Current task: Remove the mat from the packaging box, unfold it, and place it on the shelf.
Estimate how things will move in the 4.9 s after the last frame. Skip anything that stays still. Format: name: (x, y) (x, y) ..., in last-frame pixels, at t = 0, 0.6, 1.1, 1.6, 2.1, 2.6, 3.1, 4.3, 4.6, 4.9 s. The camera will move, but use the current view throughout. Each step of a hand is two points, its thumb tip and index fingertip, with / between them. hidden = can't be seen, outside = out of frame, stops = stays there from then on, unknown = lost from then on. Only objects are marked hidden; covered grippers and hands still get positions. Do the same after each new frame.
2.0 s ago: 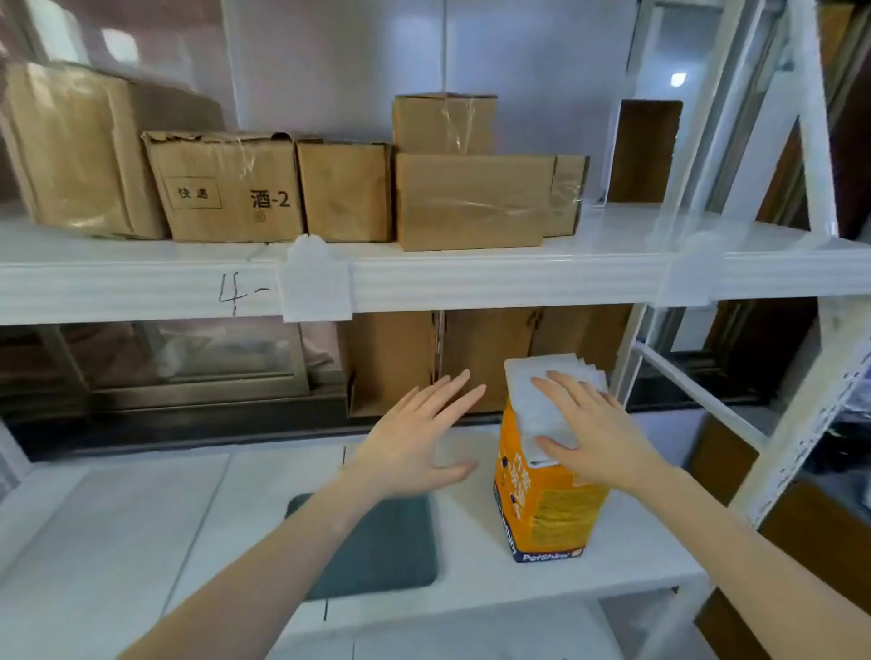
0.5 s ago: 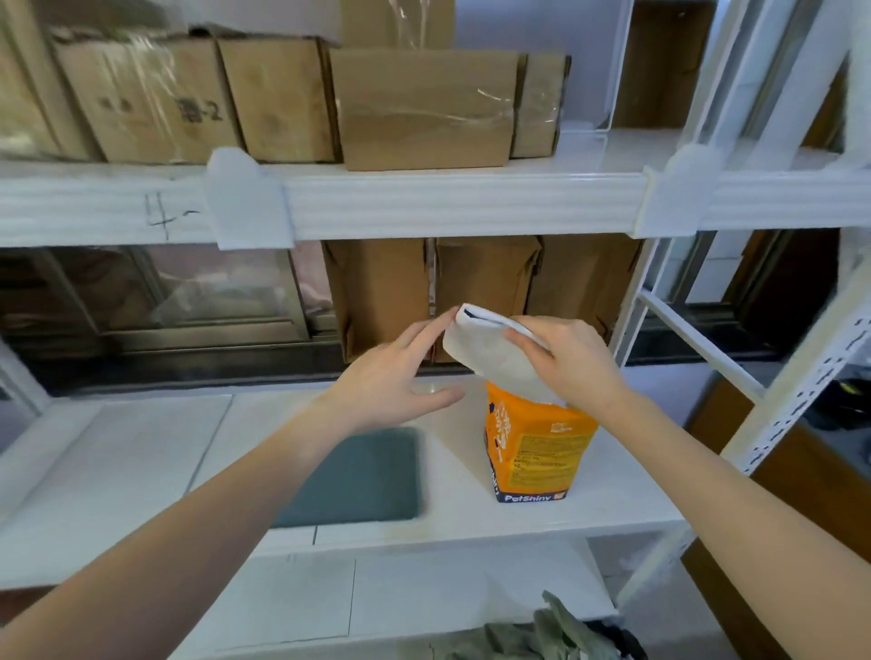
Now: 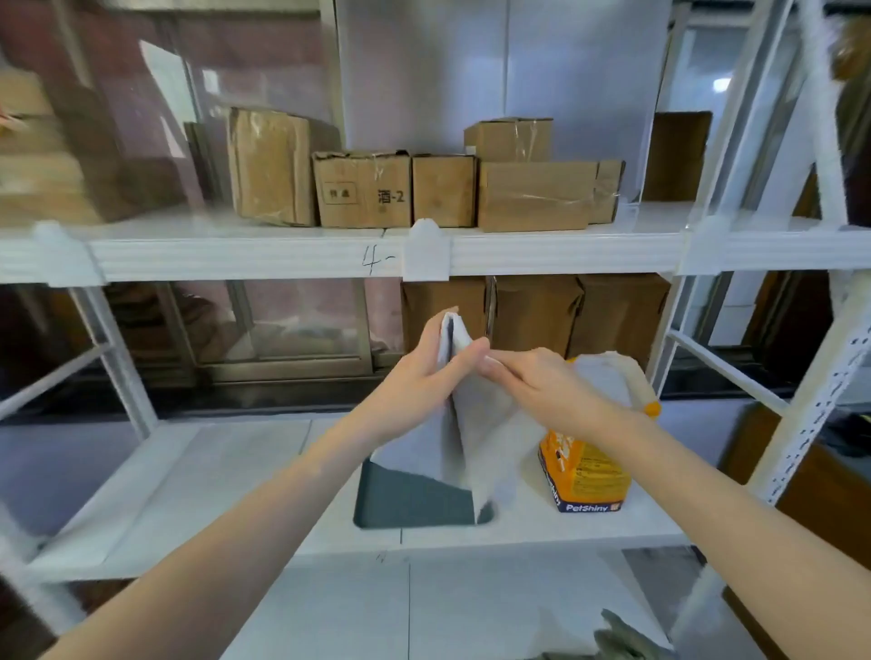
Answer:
gray mat with white border: (456, 429) (423, 510) (374, 460) (453, 529) (438, 511) (437, 492) (448, 449) (458, 470) (463, 485) (473, 555)
left hand: (488, 341)/(463, 302) (413, 381)/(401, 388) (330, 352)/(328, 362) (476, 452)/(434, 346) (399, 395)/(382, 385) (318, 304)/(307, 345) (307, 309)/(323, 328) (425, 265)/(411, 258) (436, 293)/(416, 263) (465, 318)/(449, 281)
right hand: (475, 357)/(455, 365) (403, 348)/(430, 348) (472, 386)/(493, 404) (406, 363)/(445, 386) (462, 347)/(502, 362) (540, 350)/(541, 359) (591, 336)/(553, 316) (510, 468)/(519, 422) (500, 422)/(498, 405) (404, 443)/(459, 422)

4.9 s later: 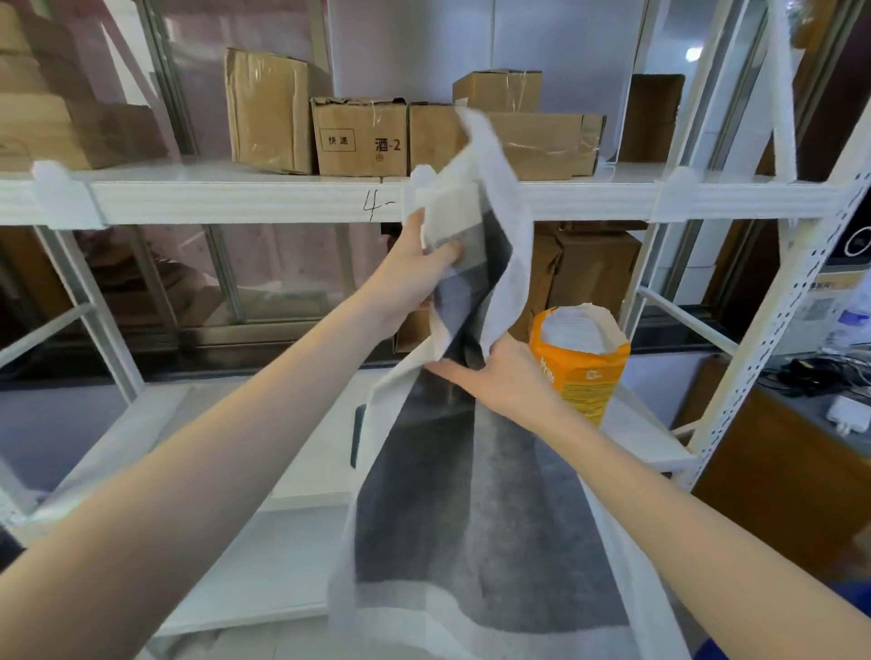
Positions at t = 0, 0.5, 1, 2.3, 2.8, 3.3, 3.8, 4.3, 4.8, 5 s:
gray mat with white border: (476, 449) (456, 427) (475, 433) (461, 463) (454, 464) (446, 441) (422, 415) (371, 423) (395, 429) (419, 443)
left hand: (468, 245)/(451, 215) (452, 391)/(445, 375) (401, 326)/(395, 323) (380, 373)/(374, 328) (348, 363)/(351, 349) (308, 355)/(305, 350) (276, 345)/(270, 349) (387, 293)/(391, 298) (394, 249)/(393, 249) (364, 284)/(355, 240)
right hand: (418, 352)/(459, 346) (490, 293)/(488, 307) (510, 353)/(513, 357) (545, 345)/(538, 322) (562, 354)/(543, 359) (556, 355)/(549, 342) (565, 343)/(574, 347) (469, 374)/(473, 332) (438, 407)/(444, 394) (428, 396)/(438, 396)

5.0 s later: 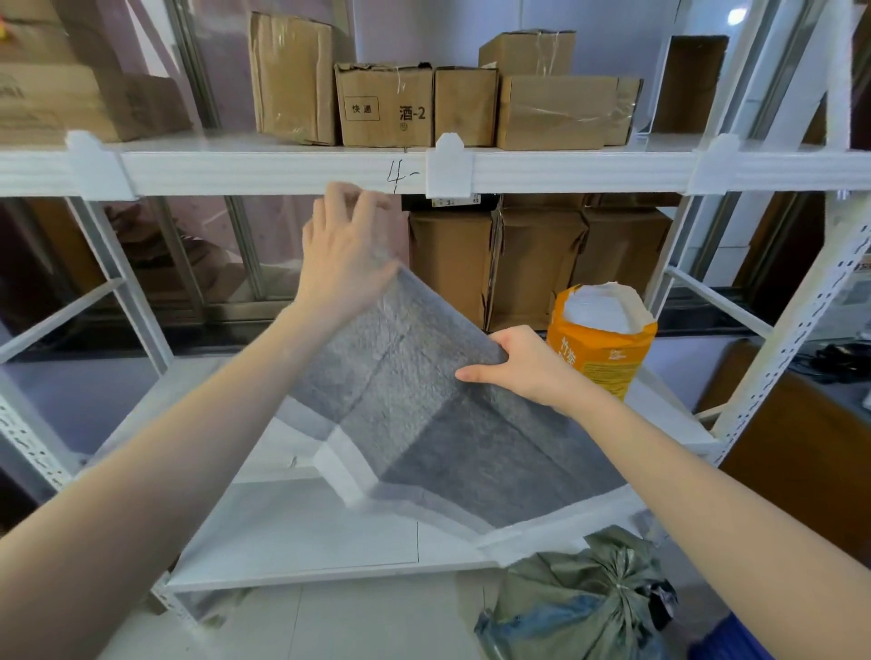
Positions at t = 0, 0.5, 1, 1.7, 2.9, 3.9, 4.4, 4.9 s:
gray mat with white border: (442, 415) (473, 439) (456, 414) (441, 408) (452, 384) (441, 403) (438, 408) (439, 400)
left hand: (389, 255)/(381, 211) (470, 357)/(453, 307) (461, 324)/(430, 342) (424, 380)/(406, 353) (389, 363)/(401, 363) (389, 406)/(385, 384) (426, 429)/(419, 412) (423, 393)/(417, 372)
right hand: (452, 368)/(462, 369) (445, 321)/(453, 322) (433, 304)/(450, 301) (472, 308)/(478, 311) (500, 376)/(495, 362) (490, 421)/(488, 404) (466, 427)/(462, 410) (460, 402)/(460, 369)

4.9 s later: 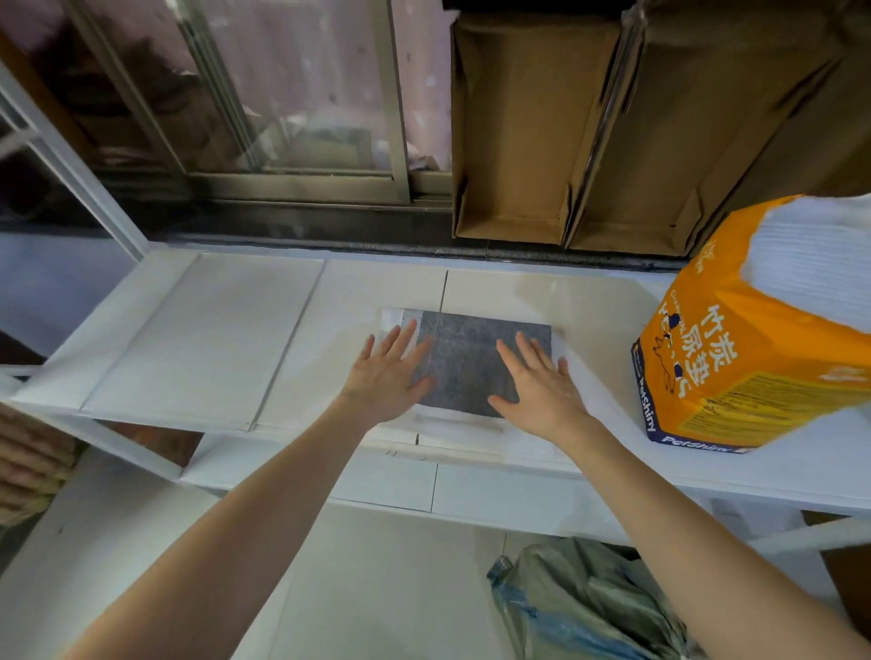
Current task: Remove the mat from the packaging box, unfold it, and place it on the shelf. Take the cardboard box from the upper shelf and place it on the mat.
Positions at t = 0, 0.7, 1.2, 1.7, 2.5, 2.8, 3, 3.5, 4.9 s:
small plain cardboard box: hidden hidden hidden hidden outside outside hidden hidden (381, 312)
left hand: (431, 371)/(429, 330) (329, 300)/(336, 137) unknown
right hand: (490, 393)/(501, 334) (443, 291)/(490, 91) unknown

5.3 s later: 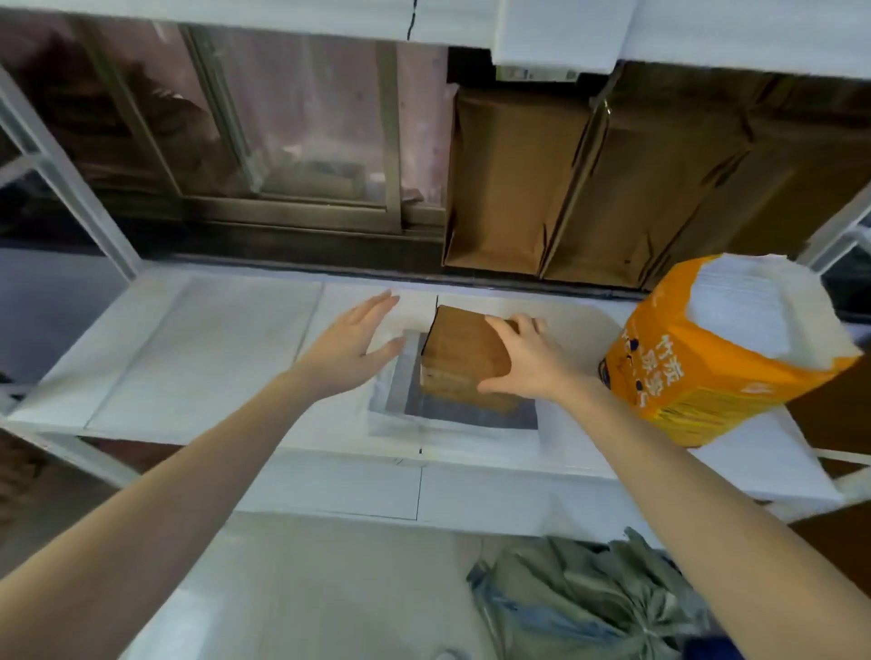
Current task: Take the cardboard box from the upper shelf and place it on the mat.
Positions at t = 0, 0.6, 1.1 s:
small plain cardboard box: (470, 357) (453, 377) (455, 378)
left hand: (405, 333)/(397, 290) (413, 372)/(418, 328) (424, 369)/(423, 318)
right hand: (474, 384)/(486, 312) (459, 398)/(464, 342) (458, 398)/(470, 329)

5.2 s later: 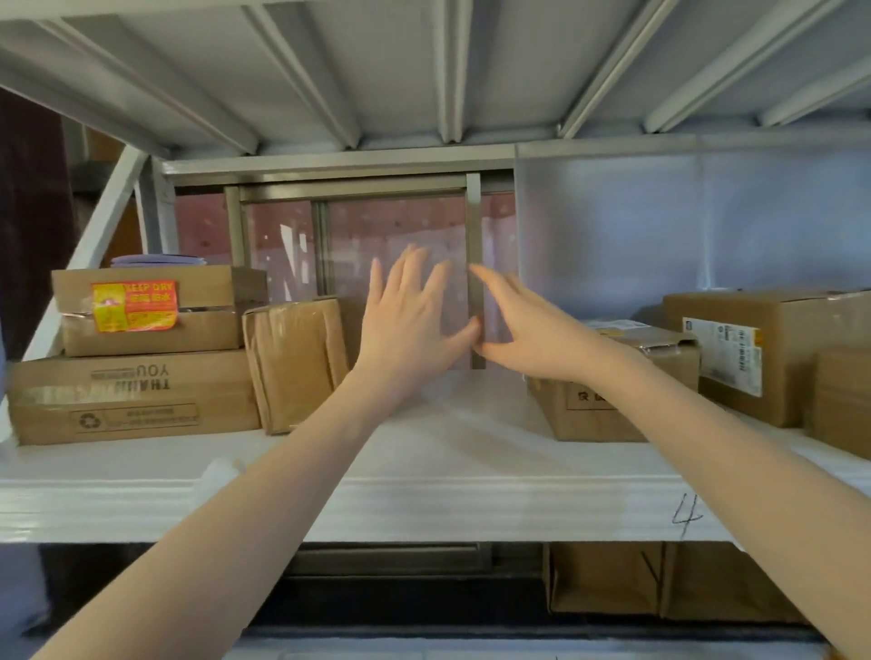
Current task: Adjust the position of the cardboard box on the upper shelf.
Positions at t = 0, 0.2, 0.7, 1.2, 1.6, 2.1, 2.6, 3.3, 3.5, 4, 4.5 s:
cardboard box marked 酒-2: (612, 385) (612, 385) (627, 383) (517, 328) (404, 369) (398, 371) (403, 365) stops
long plain cardboard box: (844, 400) (844, 400) (844, 400) (844, 400) (844, 400) (844, 400) (844, 400) (844, 400) (844, 400) (785, 355) (479, 343)
left hand: (475, 315)/(448, 263) (561, 335)/(527, 283) (623, 362)/(587, 330) (506, 343)/(471, 318) (377, 354)/(346, 326) (371, 371)/(346, 290) (483, 362)/(472, 273) outside outside (868, 355)/(829, 304) (484, 368)/(478, 285)
right hand: (471, 339)/(467, 258) (551, 346)/(548, 283) (634, 387)/(646, 321) (528, 331)/(546, 242) (384, 347)/(377, 271) (370, 356)/(363, 290) (482, 332)/(486, 252) outside outside outside/(859, 269) (520, 337)/(511, 280)

